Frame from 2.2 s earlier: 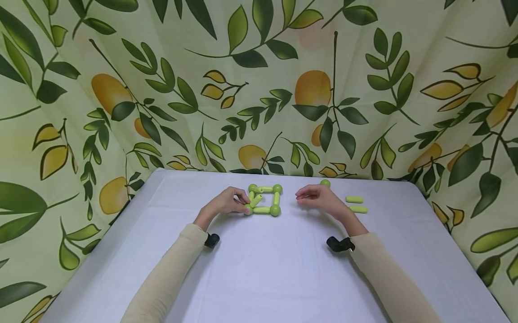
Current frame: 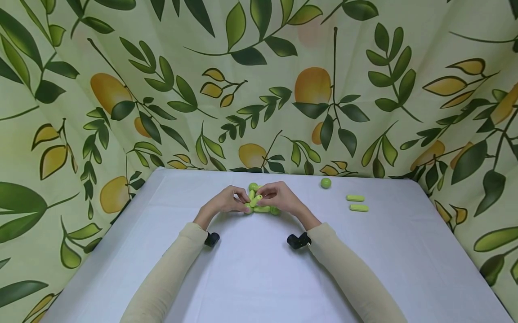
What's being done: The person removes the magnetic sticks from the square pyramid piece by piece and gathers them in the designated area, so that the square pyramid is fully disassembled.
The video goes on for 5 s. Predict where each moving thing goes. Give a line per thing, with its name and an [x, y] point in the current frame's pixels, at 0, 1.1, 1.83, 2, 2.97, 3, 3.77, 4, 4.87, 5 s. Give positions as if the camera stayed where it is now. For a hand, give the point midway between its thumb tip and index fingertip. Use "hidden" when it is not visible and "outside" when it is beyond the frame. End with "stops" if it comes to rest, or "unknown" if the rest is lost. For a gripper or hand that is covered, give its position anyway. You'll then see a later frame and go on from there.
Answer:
light green magnetic stick: [255, 202] [277, 200] [308, 199] [315, 199] [359, 211] [361, 212] [363, 217] stops
right hand: [259, 201] [281, 199] [311, 201] [320, 202] [366, 213] [368, 213] [371, 220] [370, 219] [370, 217] [370, 214]

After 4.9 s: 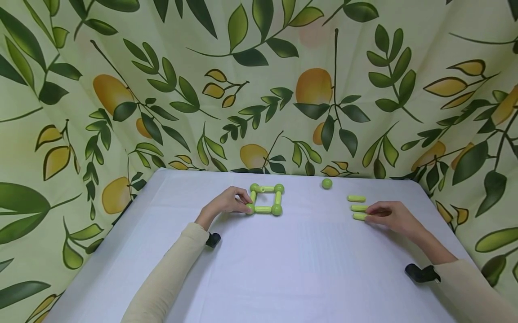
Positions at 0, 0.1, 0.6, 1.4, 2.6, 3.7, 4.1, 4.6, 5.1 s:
light green magnetic stick: [259, 189] [259, 189] [259, 189] [259, 189] [259, 189] [259, 189] [259, 190] [266, 190] [277, 190]
left hand: [253, 210] [253, 210] [253, 210] [253, 210] [250, 195] [258, 188] stops
right hand: [371, 218] [371, 214] [355, 199] [307, 192] [268, 189] [262, 192] [264, 190] [271, 191] [283, 191]

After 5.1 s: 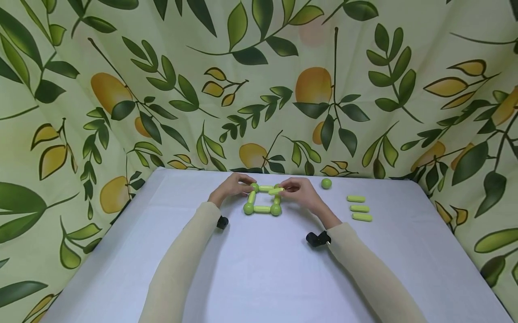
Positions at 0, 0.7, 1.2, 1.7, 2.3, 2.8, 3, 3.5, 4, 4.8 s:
light green magnetic stick: [276, 190] [294, 192] [314, 192] [343, 199] [366, 219] [366, 227] stops
right hand: [282, 191] [300, 193] [320, 193] [349, 202] [375, 221] [375, 231] [374, 232] [373, 231] [369, 215] [313, 204]

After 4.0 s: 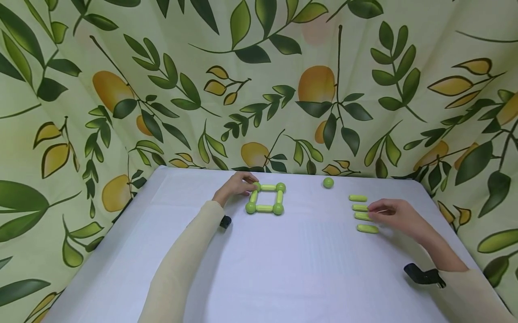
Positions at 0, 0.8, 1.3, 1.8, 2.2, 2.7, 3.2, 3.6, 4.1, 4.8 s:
light green magnetic stick: [279, 197] [279, 197] [279, 197] [279, 197] [278, 197] [278, 196] [279, 196] [279, 196] [279, 194] [289, 192]
left hand: [259, 186] [259, 187] [260, 186] [272, 183] [279, 185] [281, 186] [281, 186] [281, 186] [281, 186] [273, 186]
right hand: [372, 215] [315, 204] [297, 197] [288, 196] [282, 197] [282, 197] [282, 198] [282, 198] [282, 198] [293, 197]

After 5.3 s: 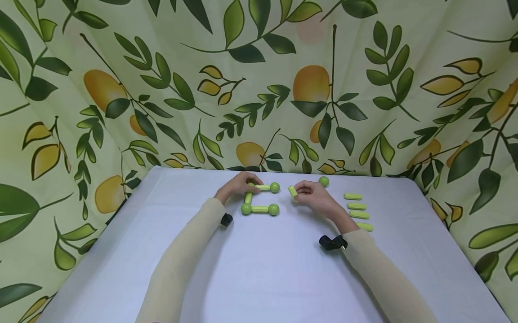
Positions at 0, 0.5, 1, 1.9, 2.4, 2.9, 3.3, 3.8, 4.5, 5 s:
light green magnetic stick: [293, 192] [312, 194] [338, 197] [378, 200] [385, 199] [390, 201] stops
right hand: [297, 196] [315, 197] [342, 200] [383, 203] [390, 201] [394, 203] [395, 203] [398, 189] [345, 191] [304, 191]

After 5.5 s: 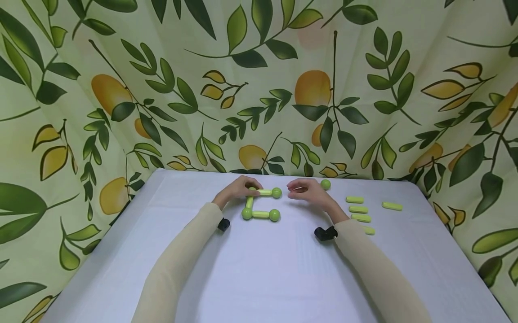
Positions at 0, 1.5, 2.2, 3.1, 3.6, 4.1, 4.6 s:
green magnetic ball: [276, 193] [277, 193] [290, 192] [308, 192] stops
right hand: [291, 192] [274, 194] [290, 193] [309, 193] [310, 193] [310, 191] [314, 187]

